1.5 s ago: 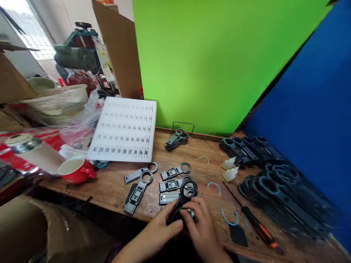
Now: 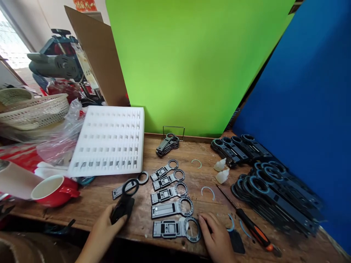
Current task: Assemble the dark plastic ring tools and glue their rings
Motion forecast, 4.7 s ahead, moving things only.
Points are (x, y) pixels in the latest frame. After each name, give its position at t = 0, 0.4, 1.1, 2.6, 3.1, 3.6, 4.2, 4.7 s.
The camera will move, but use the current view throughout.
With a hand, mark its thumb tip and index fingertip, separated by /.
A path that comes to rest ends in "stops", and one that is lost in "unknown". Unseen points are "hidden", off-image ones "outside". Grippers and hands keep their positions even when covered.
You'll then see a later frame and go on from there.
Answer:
black and orange screwdriver: (248, 221) (248, 221) (248, 221) (195, 256) (193, 261) (210, 262) (257, 210) (257, 210)
dark plastic ring tool: (124, 200) (160, 222) (173, 229) (154, 192) (155, 194) (152, 189) (188, 218) (176, 211)
left hand: (129, 213)/(125, 205) (156, 210)/(164, 208) (170, 249)/(168, 221) (154, 196)/(153, 189) (156, 202)/(153, 191) (152, 194)/(152, 190) (174, 210)/(181, 212) (165, 205)/(170, 207)
right hand: (201, 218)/(196, 218) (161, 228)/(162, 204) (177, 228)/(174, 227) outside/(193, 247) outside/(187, 248) outside/(203, 246) (196, 238)/(194, 212) (183, 255)/(182, 246)

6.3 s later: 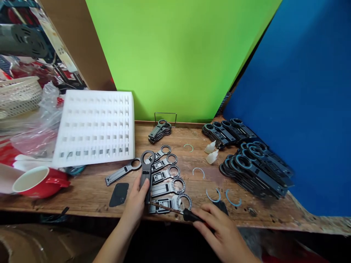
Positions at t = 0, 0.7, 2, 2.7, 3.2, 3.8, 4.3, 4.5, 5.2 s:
black and orange screwdriver: (188, 215) (185, 227) (199, 227) (223, 185) (237, 181) (237, 181) (229, 180) (224, 187) (183, 221)
dark plastic ring tool: hidden (150, 175) (157, 179) (146, 177) (178, 194) (181, 199) (158, 185) (146, 181) (147, 177)
right hand: (197, 223)/(190, 212) (193, 237)/(181, 221) (199, 225)/(206, 247) (226, 191)/(221, 183) (175, 209)/(174, 191) (186, 202)/(185, 200) (232, 186)/(232, 181) (226, 194)/(224, 187) (194, 231)/(183, 216)

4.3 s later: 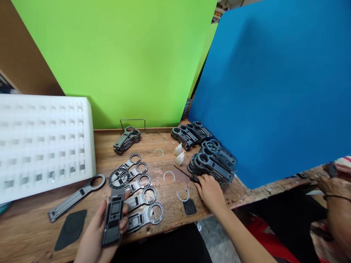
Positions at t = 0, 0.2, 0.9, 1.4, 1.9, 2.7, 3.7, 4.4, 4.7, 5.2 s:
black and orange screwdriver: (194, 178) (189, 185) (148, 236) (146, 240) (151, 245) (191, 179) stops
dark plastic ring tool: (115, 205) (98, 203) (96, 199) (95, 197) (102, 196) (140, 207) (54, 235) (52, 241) stops
dark plastic ring tool: (77, 197) (77, 197) (77, 197) (77, 197) (77, 197) (77, 197) (77, 197) (74, 202) (112, 218) (123, 213)
left hand: (113, 201)/(125, 194) (106, 199)/(112, 191) unknown
right hand: (197, 182)/(197, 177) (191, 191)/(190, 185) (161, 241)/(150, 230) (158, 245)/(143, 235) (158, 261)/(145, 238) (140, 229)/(141, 202) (133, 222)/(130, 221) (140, 227)/(134, 226) (117, 233)/(114, 209) (125, 225)/(126, 221)

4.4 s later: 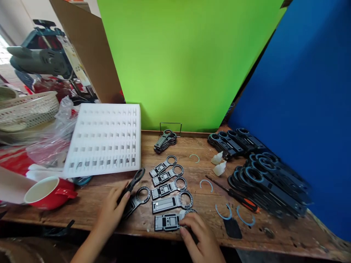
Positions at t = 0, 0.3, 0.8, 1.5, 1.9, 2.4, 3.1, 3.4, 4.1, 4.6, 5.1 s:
black and orange screwdriver: (236, 195) (236, 195) (236, 195) (236, 193) (204, 240) (191, 249) (188, 255) (184, 248) (224, 209) (238, 203) (238, 203)
dark plastic ring tool: (131, 186) (161, 210) (170, 208) (152, 199) (147, 186) (145, 192) (143, 199) (140, 194) (143, 181) (187, 211) (188, 215)
left hand: (131, 192)/(131, 181) (159, 213)/(162, 203) (168, 211)/(169, 202) (150, 193)/(158, 190) (148, 186)/(148, 179) unknown
right hand: (183, 228)/(178, 225) (165, 225)/(163, 202) (172, 221)/(173, 217) (246, 201)/(244, 195) (217, 246)/(204, 233) (201, 257)/(188, 249) (191, 261)/(178, 250) (188, 259)/(177, 253) (230, 216)/(223, 207) (196, 232)/(191, 210) (192, 233)/(188, 231)

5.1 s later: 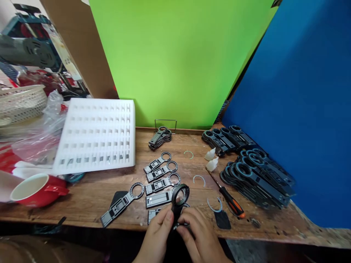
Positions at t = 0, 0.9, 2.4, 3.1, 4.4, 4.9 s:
small white glue bottle: (212, 164) (212, 164) (212, 164) hidden (187, 199) (188, 198)
dark plastic ring tool: (123, 204) (123, 204) (120, 189) (117, 190) stops
dark plastic ring tool: (177, 208) (178, 206) (124, 200) (120, 202) stops
left hand: (173, 209)/(180, 203) (176, 219)/(182, 201) (126, 208)/(128, 193) (169, 221)/(172, 207) stops
right hand: (181, 225)/(177, 224) (179, 216)/(176, 217) (206, 198)/(204, 195) unknown

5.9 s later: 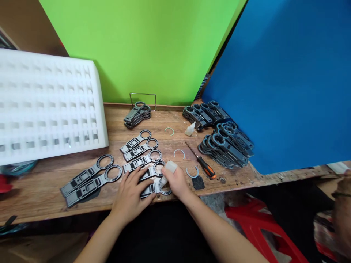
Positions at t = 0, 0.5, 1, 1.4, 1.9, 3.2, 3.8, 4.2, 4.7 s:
small white glue bottle: (169, 169) (168, 169) (169, 165) (173, 162) (179, 163) hidden (170, 159) (164, 158) (165, 152)
right hand: (163, 168)/(164, 172) (162, 168)/(164, 173) (163, 163)/(165, 170) (166, 160)/(166, 166) (173, 160)/(174, 165) unknown

